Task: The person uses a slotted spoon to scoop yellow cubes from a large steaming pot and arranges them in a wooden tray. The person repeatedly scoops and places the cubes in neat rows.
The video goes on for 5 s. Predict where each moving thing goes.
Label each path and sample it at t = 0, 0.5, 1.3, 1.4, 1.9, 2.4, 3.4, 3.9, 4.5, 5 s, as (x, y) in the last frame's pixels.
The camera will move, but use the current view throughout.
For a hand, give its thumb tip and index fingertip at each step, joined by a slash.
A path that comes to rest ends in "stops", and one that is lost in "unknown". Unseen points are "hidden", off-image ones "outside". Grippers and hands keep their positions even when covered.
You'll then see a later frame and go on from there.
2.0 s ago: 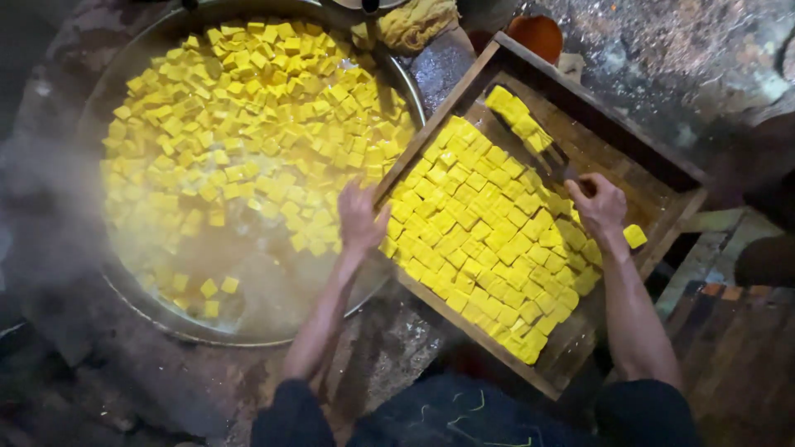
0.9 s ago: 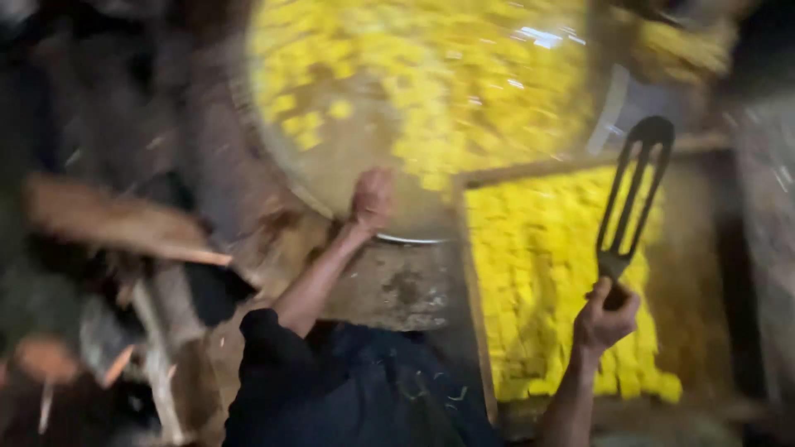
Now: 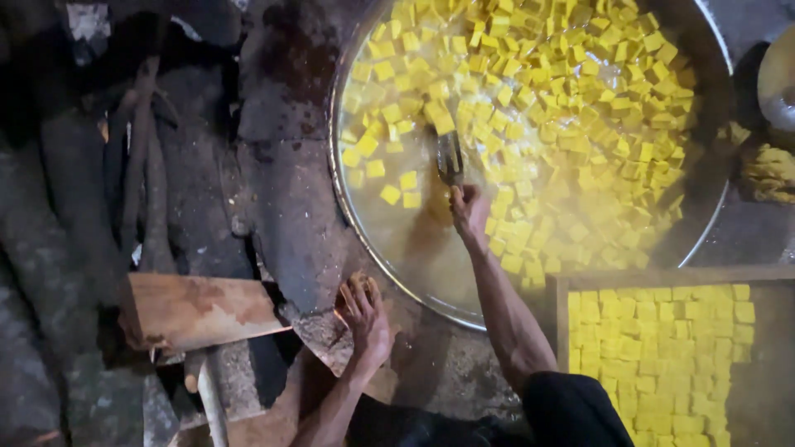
black slotted spatula: (447, 149) (466, 231) (577, 228) (645, 292) outside outside (569, 299) (478, 218) (467, 184) (470, 164)
scoop of yellow tofu cubes: (440, 114) (463, 217) (577, 196) (649, 264) outside (757, 438) hidden hidden hidden hidden
scoop of yellow tofu cubes: hidden hidden hidden hidden hidden hidden hidden hidden (464, 150) (465, 117)
left hand: (398, 325)/(368, 279) (401, 323)/(369, 277) (396, 317)/(371, 271) (412, 297)/(391, 259) (709, 375)/(733, 354) (753, 401)/(792, 402) (444, 312)/(421, 274) (442, 322)/(413, 282) (430, 316)/(414, 280) (438, 324)/(418, 288)
right hand: (454, 186)/(456, 191) (484, 278)/(492, 281) (588, 306)/(586, 298) (652, 370)/(652, 363) outside outside (582, 369)/(579, 363) (492, 253)/(493, 266) (481, 220)/(482, 226) (479, 214)/(481, 215)

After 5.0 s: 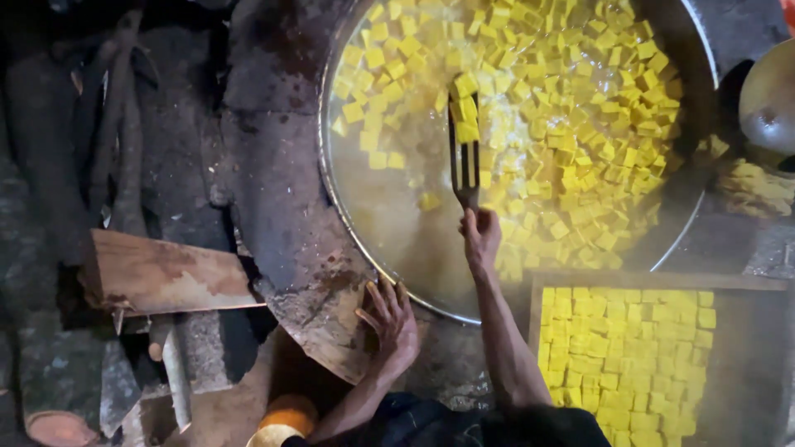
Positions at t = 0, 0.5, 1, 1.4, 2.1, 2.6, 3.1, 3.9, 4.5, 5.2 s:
black slotted spatula: (465, 161) (448, 188) (505, 162) (676, 393) outside outside outside (468, 255) (422, 179) (422, 249)
scoop of yellow tofu cubes: (465, 112) (437, 156) (498, 125) (672, 363) outside outside hidden hidden hidden hidden
scoop of yellow tofu cubes: hidden hidden hidden hidden hidden hidden hidden hidden (407, 151) (417, 231)
left hand: (413, 323)/(397, 284) (419, 319)/(403, 278) (418, 308)/(400, 264) (447, 297)/(432, 257) (612, 428)/(625, 408) outside outside (373, 352)/(343, 308) stops
right hand: (467, 215)/(469, 216) (462, 225)/(463, 230) (516, 233)/(512, 230) outside outside outside outside (477, 289)/(487, 294) (445, 205)/(446, 212) (440, 289)/(442, 292)

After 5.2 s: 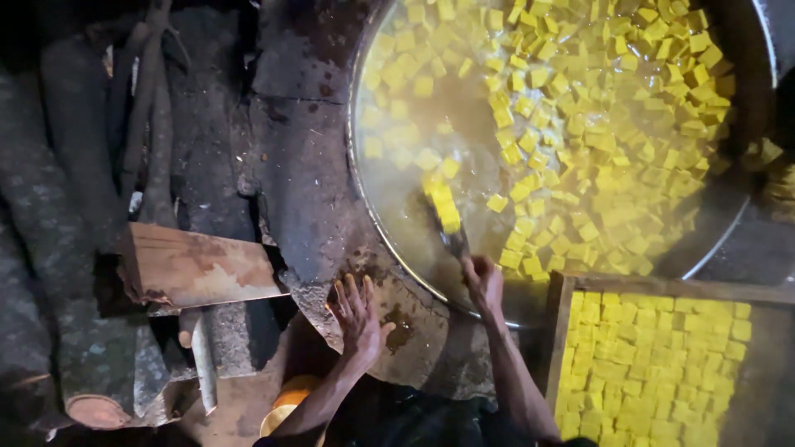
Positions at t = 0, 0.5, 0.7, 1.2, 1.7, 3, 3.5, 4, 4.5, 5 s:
black slotted spatula: (447, 221) (512, 157) (626, 252) (787, 446) outside (712, 404) (485, 236) (489, 133) (477, 109) (760, 415)
scoop of yellow tofu cubes: (442, 202) (512, 123) (634, 224) outside (743, 381) hidden hidden hidden hidden hidden
scoop of yellow tofu cubes: hidden hidden hidden hidden hidden hidden hidden hidden (472, 80) (777, 388)
left hand: (396, 329)/(367, 280) (382, 322)/(359, 272) (387, 302)/(366, 262) (673, 335)/(696, 316) (746, 340)/(762, 343) (589, 339)/(609, 316) (393, 291)/(365, 247) (396, 298)/(365, 250) (393, 295)/(367, 249) (444, 279)/(434, 247)
right hand: (466, 262)/(467, 266) (529, 232)/(525, 228) (629, 337)/(627, 332) outside outside (651, 445)/(648, 442) (498, 277)/(502, 279) (501, 170)/(510, 169) (499, 172)/(495, 175) outside

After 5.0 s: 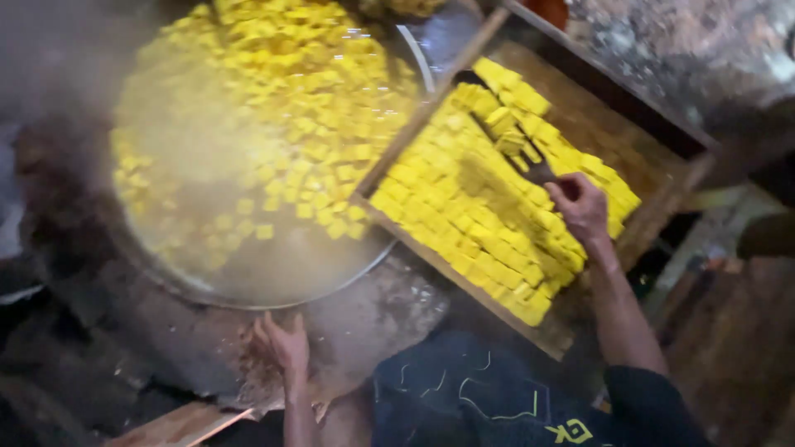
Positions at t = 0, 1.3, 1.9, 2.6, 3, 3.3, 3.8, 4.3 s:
black slotted spatula: (512, 139) (663, 190) (408, 178) (284, 234) (236, 221) (205, 220) (451, 137) (645, 204)
scoop of yellow tofu cubes: (493, 117) (564, 163) hidden hidden hidden hidden hidden hidden
scoop of yellow tofu cubes: hidden hidden hidden hidden (204, 224) (175, 214) (428, 122) (621, 173)
left hand: (301, 316)/(266, 310) (563, 174)/(577, 158) (297, 336)/(253, 335) (296, 352)/(239, 354) (292, 350)/(235, 351) (293, 350)/(236, 348) (290, 335)/(251, 336) (431, 223)/(416, 201)
right hand: (550, 189)/(555, 187) (668, 255)/(672, 255) (454, 229)/(456, 226) (304, 243)/(318, 241) (272, 217)/(274, 208) (262, 227)/(270, 225) (506, 189)/(510, 189) (672, 251)/(690, 250)

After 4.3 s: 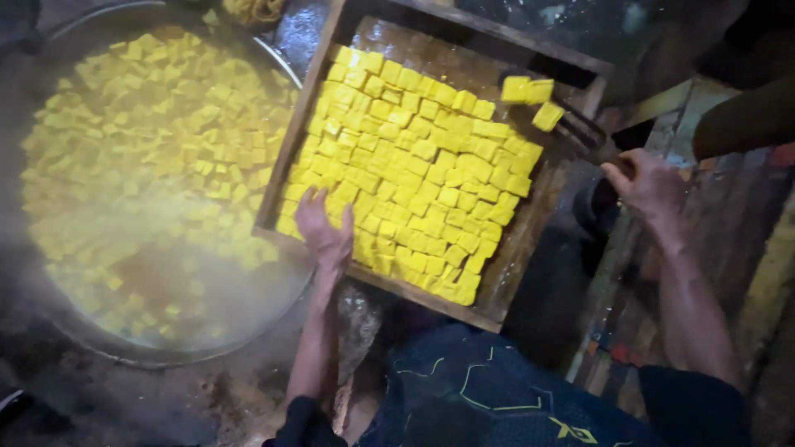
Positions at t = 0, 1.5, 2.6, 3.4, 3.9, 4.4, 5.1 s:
black slotted spatula: (565, 124) (529, 166) (169, 254) (194, 285) (180, 302) (201, 184) (455, 57)
scoop of yellow tofu cubes: hidden hidden (148, 258) (182, 289) (151, 309) (178, 179) (410, 42)
left hand: (349, 210)/(324, 193) (430, 199)/(432, 184) (264, 381)/(220, 400) (266, 385)/(224, 400) (268, 383)/(223, 393) (260, 364)/(221, 380) (349, 86)/(333, 54)
right hand: (602, 167)/(621, 160) (551, 213)/(554, 212) (193, 257)/(203, 245) (221, 276)/(233, 266) (194, 296)/(217, 286) (274, 196)/(279, 190) (478, 79)/(491, 66)

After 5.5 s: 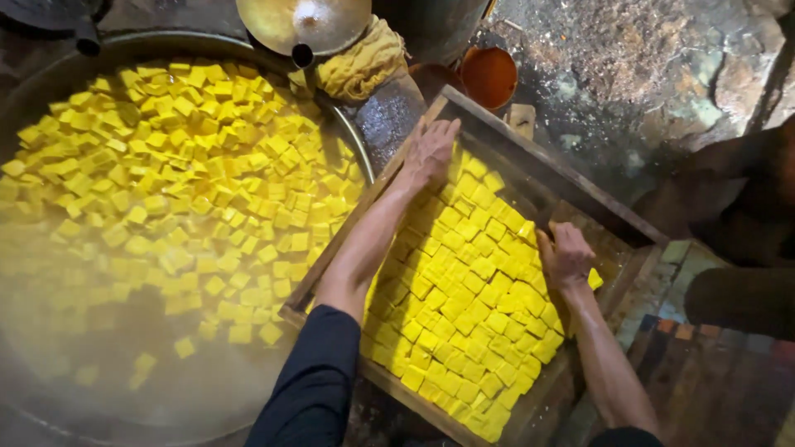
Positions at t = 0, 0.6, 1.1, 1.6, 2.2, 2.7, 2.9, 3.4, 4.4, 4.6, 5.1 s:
black slotted spatula: (522, 199) (499, 216) (212, 360) (148, 355) (162, 339) (84, 339) (81, 304) (390, 238) (546, 248) (532, 252) (510, 224)
scoop of yellow tofu cubes: hidden hidden hidden hidden (117, 347) (24, 348) (21, 309) (366, 222) (477, 215) (470, 212) (455, 212)
left hand: (441, 153)/(455, 120) (302, 336)/(298, 315) outside outside outside outside outside outside (456, 184)/(462, 167) (453, 195)/(461, 177) (369, 301)/(372, 284)
right hand: (540, 236)/(551, 228) (523, 250)/(534, 243) (269, 367)/(283, 359) (172, 367)/(196, 373) (198, 354)/(215, 343) (136, 353)/(150, 347) (145, 329)/(156, 320) (431, 283)/(437, 279) (577, 302)/(591, 297) (561, 310)/(574, 304) (539, 261)/(549, 258)

